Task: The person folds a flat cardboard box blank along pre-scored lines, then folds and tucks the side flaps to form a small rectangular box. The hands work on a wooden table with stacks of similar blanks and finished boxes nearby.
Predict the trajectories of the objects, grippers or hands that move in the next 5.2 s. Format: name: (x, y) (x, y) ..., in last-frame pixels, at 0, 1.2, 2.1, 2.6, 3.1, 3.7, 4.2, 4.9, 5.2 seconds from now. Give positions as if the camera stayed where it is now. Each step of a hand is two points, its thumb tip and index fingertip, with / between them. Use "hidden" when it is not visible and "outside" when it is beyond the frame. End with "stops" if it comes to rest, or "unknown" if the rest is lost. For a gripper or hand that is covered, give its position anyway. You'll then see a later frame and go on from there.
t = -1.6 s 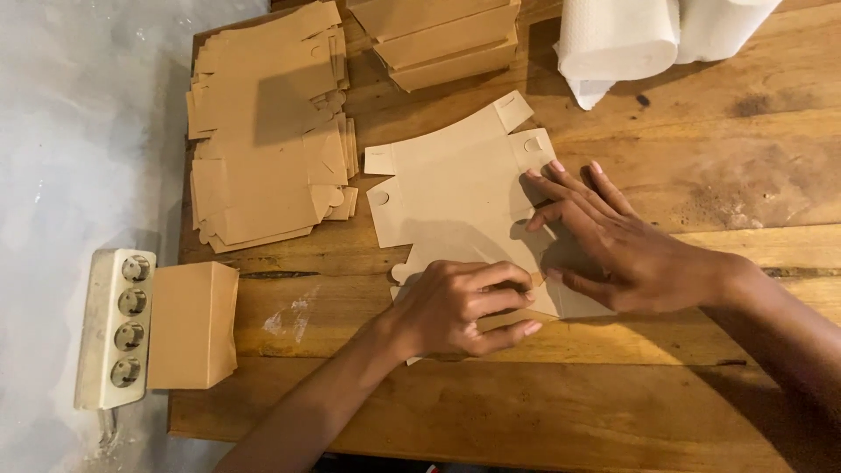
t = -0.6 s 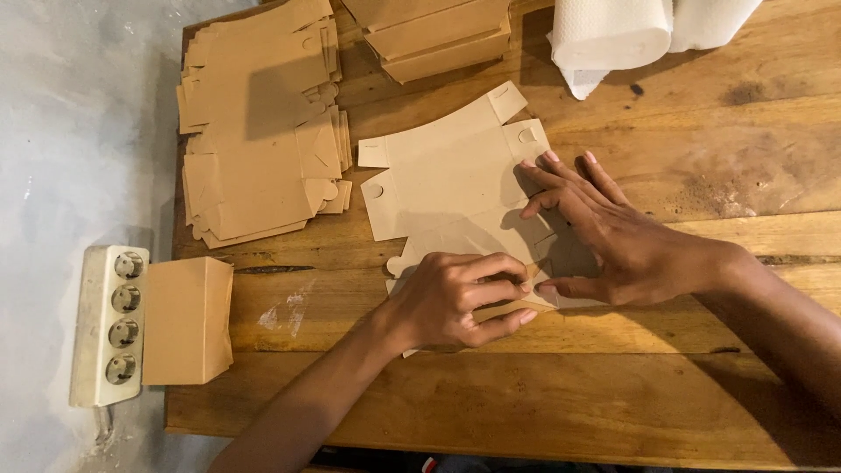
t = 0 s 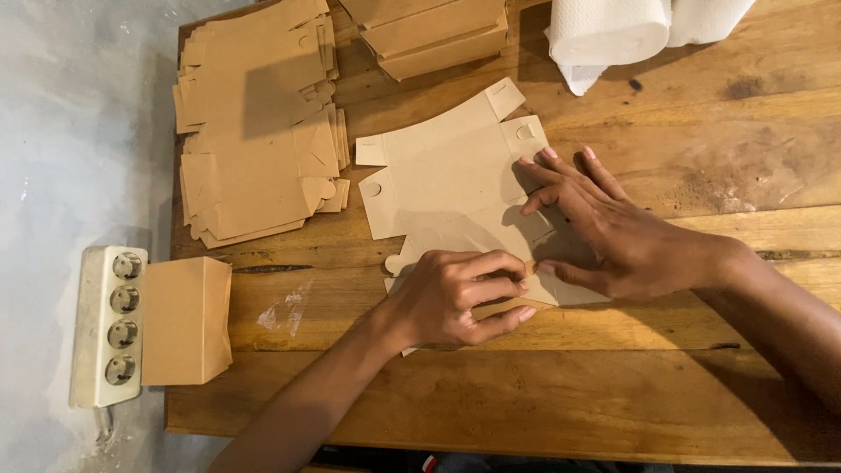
left hand: (530, 306)/(519, 297) (530, 309)/(519, 295) (528, 310)/(520, 297) (528, 310)/(517, 299) (529, 309)/(519, 298) (445, 273)/(458, 260) (431, 316)/(410, 276) (442, 331)/(414, 272) (446, 336)/(418, 272)
right hand: (540, 270)/(523, 219) (550, 264)/(520, 199) (562, 297)/(525, 225) (544, 270)/(525, 218) (559, 303)/(527, 219) (542, 271)/(527, 218) (527, 303)/(476, 268) (514, 338)/(443, 306) (512, 336)/(443, 306)

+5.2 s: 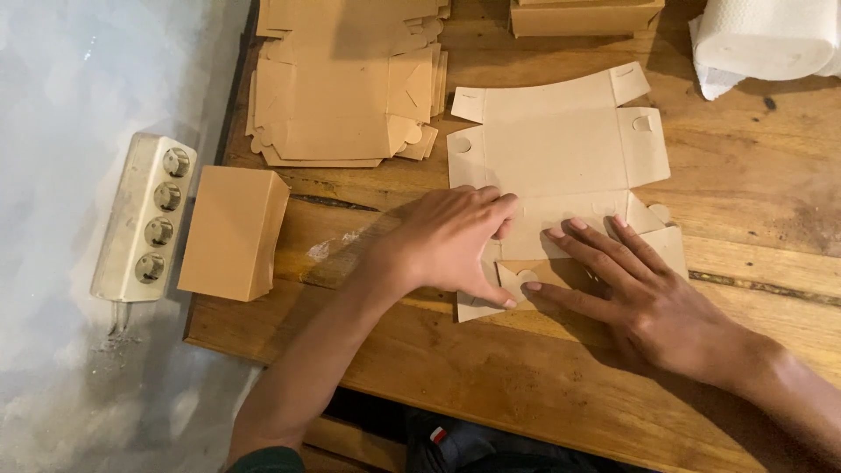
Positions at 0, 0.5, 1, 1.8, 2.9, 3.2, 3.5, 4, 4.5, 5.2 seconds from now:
left hand: (509, 313)/(493, 242) (498, 269)/(491, 239) (502, 281)/(494, 237) (505, 294)/(497, 236) (506, 308)/(501, 232) (503, 295)/(500, 235) (499, 277)/(495, 235) (504, 293)/(497, 236) (506, 312)/(501, 234) (498, 272)/(496, 233)
right hand: (582, 328)/(531, 280) (589, 318)/(534, 281) (594, 312)/(536, 282) (604, 306)/(536, 278) (588, 324)/(536, 280) (589, 319)/(537, 281) (608, 301)/(538, 282) (607, 307)/(536, 283) (603, 307)/(537, 281) (608, 303)/(539, 283)

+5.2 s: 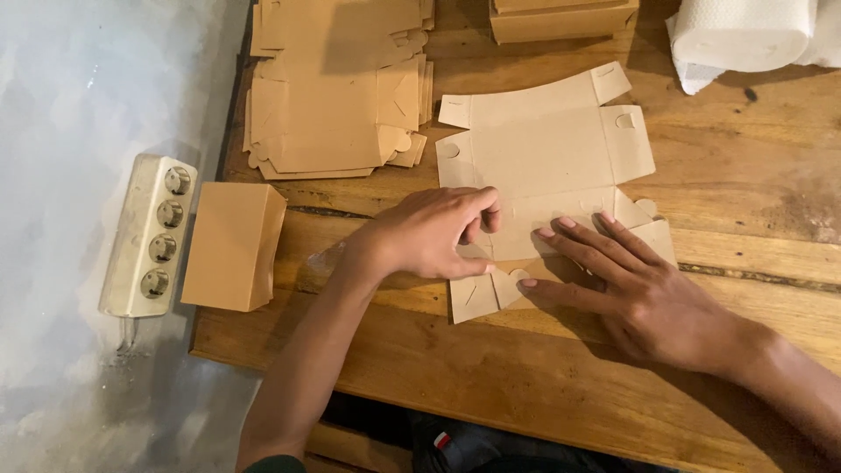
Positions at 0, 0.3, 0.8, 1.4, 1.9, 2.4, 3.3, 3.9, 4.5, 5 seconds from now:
die-cut cardboard box blank: (548, 192) (552, 195) (566, 216) (572, 270) (632, 314) (617, 319) (612, 300) (614, 297) (590, 266) (598, 267)
left hand: (490, 272)/(487, 234) (497, 280)/(487, 236) (518, 324)/(507, 278) (601, 395)/(632, 389) (771, 438)/(753, 340) (641, 373)/(678, 248) (615, 377)/(640, 182) (637, 370)/(646, 209) (605, 343)/(619, 191) (609, 349)/(623, 188)
right hand: (600, 298)/(529, 280) (588, 297)/(543, 263) (649, 307)/(631, 286) (701, 256)/(685, 236) (782, 323)/(782, 347) outside/(764, 304) (662, 338)/(630, 316) (672, 279)/(677, 170) (618, 391)/(611, 283) (667, 313)/(641, 223)

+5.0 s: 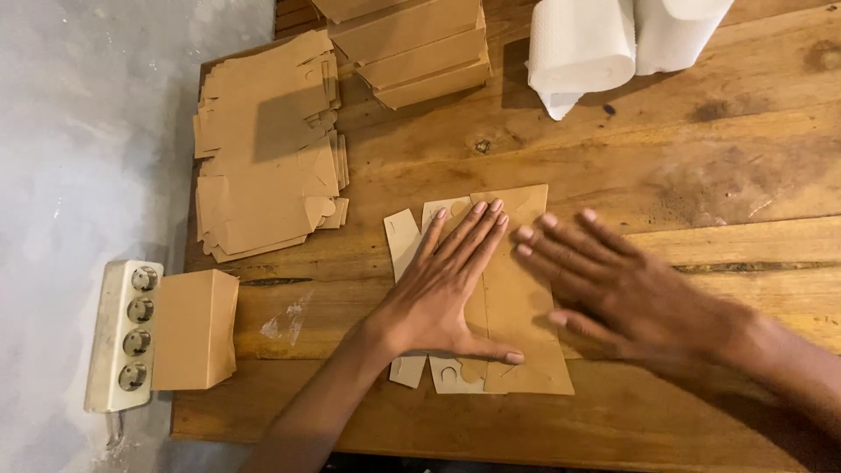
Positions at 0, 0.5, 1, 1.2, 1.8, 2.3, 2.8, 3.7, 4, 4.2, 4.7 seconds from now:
die-cut cardboard box blank: (489, 292) (487, 295) (485, 299) (483, 300) (479, 298) (479, 294) (478, 299) (483, 294) (486, 290) (484, 291) (504, 313)
left hand: (518, 365)/(502, 217) (516, 363)/(488, 209) (492, 374)/(486, 209) (494, 373)/(483, 209) (504, 370)/(477, 207) (502, 365)/(476, 208) (501, 371)/(478, 209) (474, 317)/(455, 205) (435, 265)/(423, 241) (438, 267)/(436, 229) (460, 291)/(508, 262)
right hand: (549, 324)/(511, 248) (535, 363)/(503, 271) (538, 441)/(487, 351) (534, 395)/(492, 316) (542, 349)/(507, 267) (553, 415)/(518, 375) (564, 292)/(538, 265) (552, 329)/(524, 301) (554, 310)/(534, 257) (555, 308)/(535, 257) (587, 265)/(546, 245)

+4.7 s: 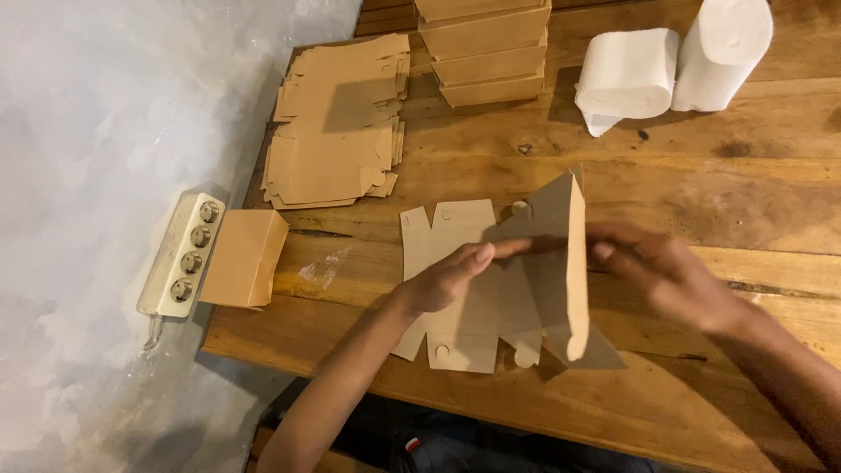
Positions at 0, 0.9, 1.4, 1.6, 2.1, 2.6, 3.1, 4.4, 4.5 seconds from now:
die-cut cardboard box blank: (519, 282) (514, 281) (510, 279) (515, 274) (559, 280) (559, 279) (564, 274) (570, 258) (570, 257)
left hand: (487, 249)/(531, 243) (425, 225)/(412, 219) (412, 206)/(411, 201) (409, 182)/(430, 174) (498, 254)/(514, 236) (521, 300)/(520, 215) (529, 335)/(521, 218) (544, 353)/(535, 239) (550, 368)/(548, 254)
right hand: (600, 252)/(567, 233) (558, 318)/(525, 271) (553, 318)/(518, 268) (552, 318)/(518, 269) (576, 328)/(548, 297) (586, 277)/(569, 233) (552, 303)/(532, 231) (565, 277)/(543, 213) (569, 273)/(543, 214)

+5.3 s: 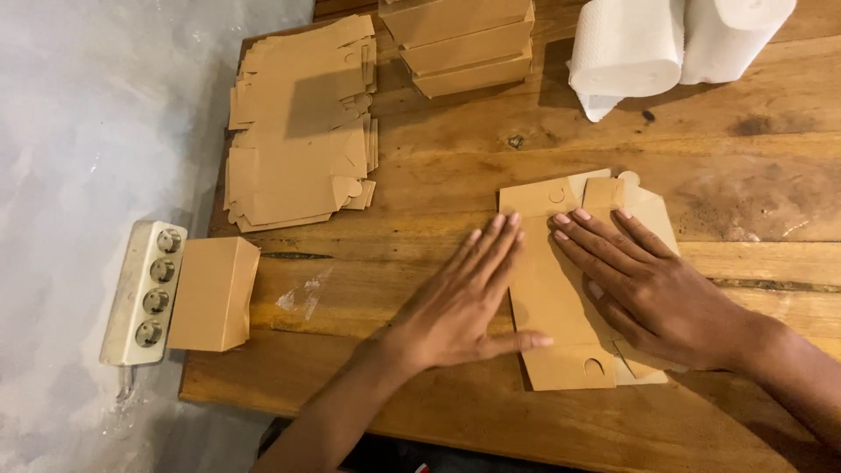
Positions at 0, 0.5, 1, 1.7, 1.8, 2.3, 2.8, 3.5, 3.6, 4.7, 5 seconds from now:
die-cut cardboard box blank: (585, 280) (586, 285) (584, 283) (566, 263) (569, 263) (537, 262) (506, 250) (508, 231) stops
left hand: (543, 345)/(524, 231) (572, 434)/(561, 267) (566, 434)/(584, 289) (558, 382)/(560, 254) (557, 375)/(558, 267) (428, 312)/(435, 312) (567, 403)/(562, 352) (550, 275)/(552, 282) (543, 262)/(545, 271) (562, 275)/(567, 278) (562, 277)/(564, 281)
right hand: (591, 293)/(554, 233) (592, 295)/(554, 236) (597, 294)/(557, 234) (655, 235)/(617, 213) (656, 238)/(620, 214) (656, 249)/(619, 214) (654, 246)/(619, 211) (657, 255)/(614, 235) (649, 286)/(605, 265) (585, 299)/(577, 281) (576, 301)/(593, 302)

